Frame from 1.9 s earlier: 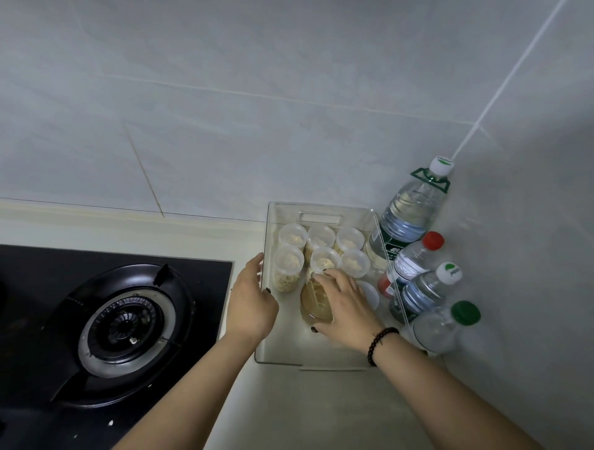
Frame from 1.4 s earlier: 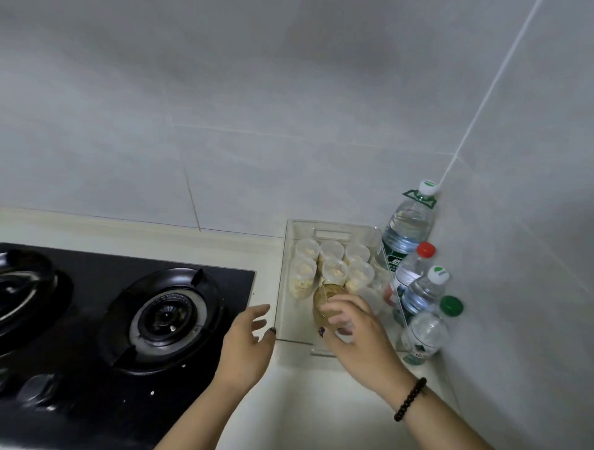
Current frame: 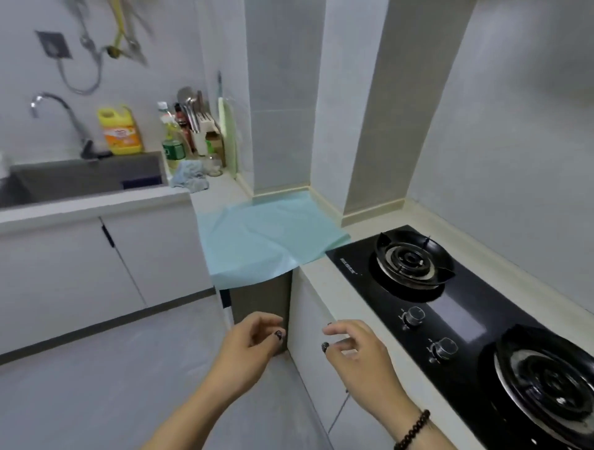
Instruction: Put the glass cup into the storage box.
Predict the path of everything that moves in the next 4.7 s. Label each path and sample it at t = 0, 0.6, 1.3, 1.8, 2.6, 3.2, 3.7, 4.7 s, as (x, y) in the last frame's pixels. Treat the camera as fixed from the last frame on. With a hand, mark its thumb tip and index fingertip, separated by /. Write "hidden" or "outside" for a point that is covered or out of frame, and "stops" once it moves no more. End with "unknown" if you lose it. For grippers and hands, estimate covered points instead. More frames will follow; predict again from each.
left hand: (277, 337)/(285, 324) (142, 278)/(144, 266) (12, 250)/(12, 240) outside outside outside outside outside
right hand: (330, 346)/(321, 333) (180, 267)/(173, 260) (53, 233)/(42, 229) outside outside outside outside outside

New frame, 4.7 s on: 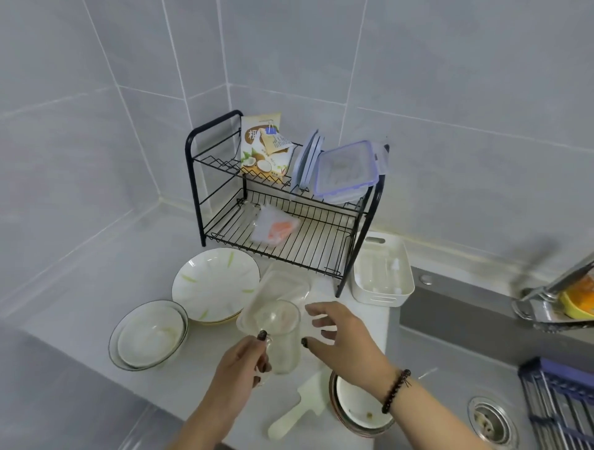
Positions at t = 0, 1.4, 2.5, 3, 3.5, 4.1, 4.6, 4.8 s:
clear glass mug: (279, 336) (163, 253) (138, 247) (227, 277) outside hidden hidden hidden
pale green spatula: (304, 404) (267, 352) (191, 277) (193, 302) (195, 356) hidden hidden hidden
left hand: (262, 338)/(262, 363) (148, 255)/(146, 272) (133, 247)/(124, 267) (208, 273)/(195, 294) outside unknown
right hand: (303, 337)/(304, 306) (255, 362)/(288, 346) (208, 308)/(224, 293) (238, 309)/(264, 286) outside unknown

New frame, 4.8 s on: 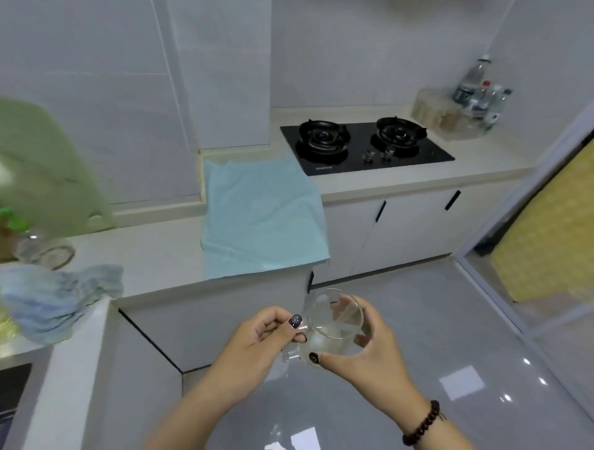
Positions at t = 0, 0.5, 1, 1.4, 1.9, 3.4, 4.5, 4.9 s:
clear glass mug: (330, 328) (435, 240) (515, 181) (502, 140) (485, 109) (451, 105) hidden hidden
left hand: (295, 320)/(301, 330) (406, 228)/(414, 242) (504, 172)/(500, 187) (496, 128)/(487, 141) (470, 103)/(470, 108) (450, 107)/(451, 105) (445, 105)/(447, 101) (437, 114)/(437, 109)
right hand: (314, 361)/(332, 302) (420, 254)/(435, 225) (498, 197)/(513, 173) (487, 151)/(505, 133) (475, 114)/(489, 97) (455, 109)/(443, 100) (451, 92)/(443, 85) (436, 107)/(429, 103)

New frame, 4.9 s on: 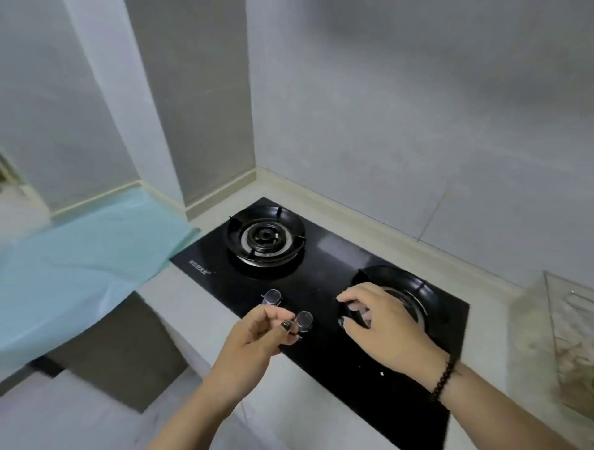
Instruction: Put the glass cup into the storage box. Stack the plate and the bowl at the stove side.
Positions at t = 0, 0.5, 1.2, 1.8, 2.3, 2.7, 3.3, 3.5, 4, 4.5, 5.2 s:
left hand: (283, 330)/(295, 321) outside outside outside unknown
right hand: (341, 317)/(333, 299) (25, 367)/(0, 355) outside outside outside unknown

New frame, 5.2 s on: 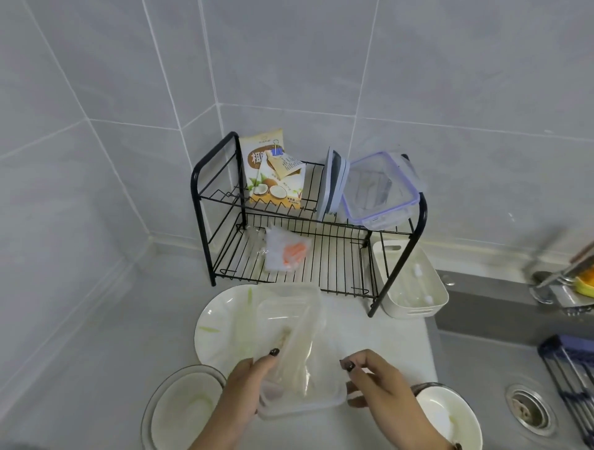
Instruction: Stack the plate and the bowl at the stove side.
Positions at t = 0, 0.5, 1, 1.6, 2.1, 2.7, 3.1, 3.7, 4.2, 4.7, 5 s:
pale green spatula: (246, 334) (246, 334) (248, 338) (249, 339) (281, 347) (379, 397) outside hidden hidden hidden hidden
clear plastic container with bag inside: (296, 349) (201, 334) (182, 332) (163, 333) (179, 335) (254, 343) (381, 429) outside outside hidden hidden
stack of white plates with green leaf pattern: (237, 329) (237, 329) (248, 332) (249, 332) (283, 340) (383, 385) outside hidden hidden hidden hidden
left hand: (281, 352)/(278, 365) (179, 343)/(188, 348) (156, 338)/(168, 342) (128, 336)/(148, 342) (152, 342)/(164, 348) (232, 355)/(248, 361) outside outside outside unknown
right hand: (350, 371)/(344, 377) (287, 344)/(286, 356) (276, 339)/(272, 350) (279, 345)/(278, 359) (312, 367)/(308, 378) (424, 441)/(409, 439) outside unknown

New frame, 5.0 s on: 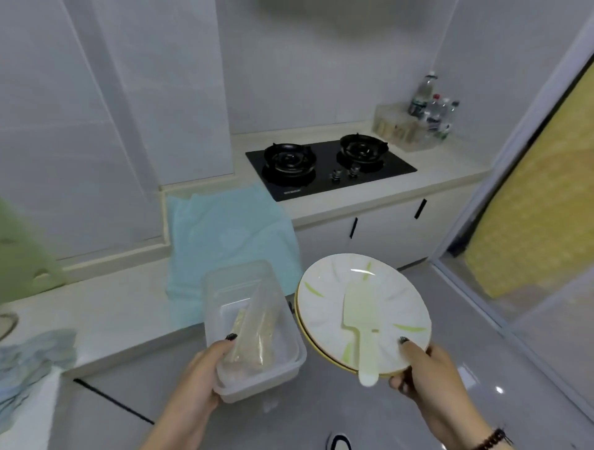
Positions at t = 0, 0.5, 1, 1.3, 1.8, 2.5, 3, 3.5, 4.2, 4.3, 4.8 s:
pale green spatula: (362, 324) (459, 232) (467, 201) (465, 182) (492, 155) (497, 137) (480, 131) (487, 126) (486, 121) (486, 122) (485, 128)
clear plastic container with bag inside: (252, 330) (378, 229) (401, 187) (402, 166) (433, 152) (449, 147) hidden hidden hidden hidden hidden
stack of white plates with green leaf pattern: (363, 315) (460, 227) (467, 197) (467, 180) (492, 153) (497, 135) (477, 129) (484, 125) (484, 121) (484, 121) (482, 128)
left hand: (236, 338)/(247, 339) (370, 234)/(379, 235) (396, 187)/(398, 193) (398, 167)/(397, 172) (433, 153)/(432, 159) (451, 149)/(450, 155) unknown
right hand: (402, 345)/(386, 353) (495, 242)/(484, 249) (494, 209)/(484, 213) (486, 190)/(478, 196) (511, 161)/(504, 164) (515, 137)/(513, 141) (497, 129)/(494, 132) (503, 124)/(500, 128) (501, 119)/(499, 124) (502, 120)/(500, 125) (500, 126)/(499, 130)

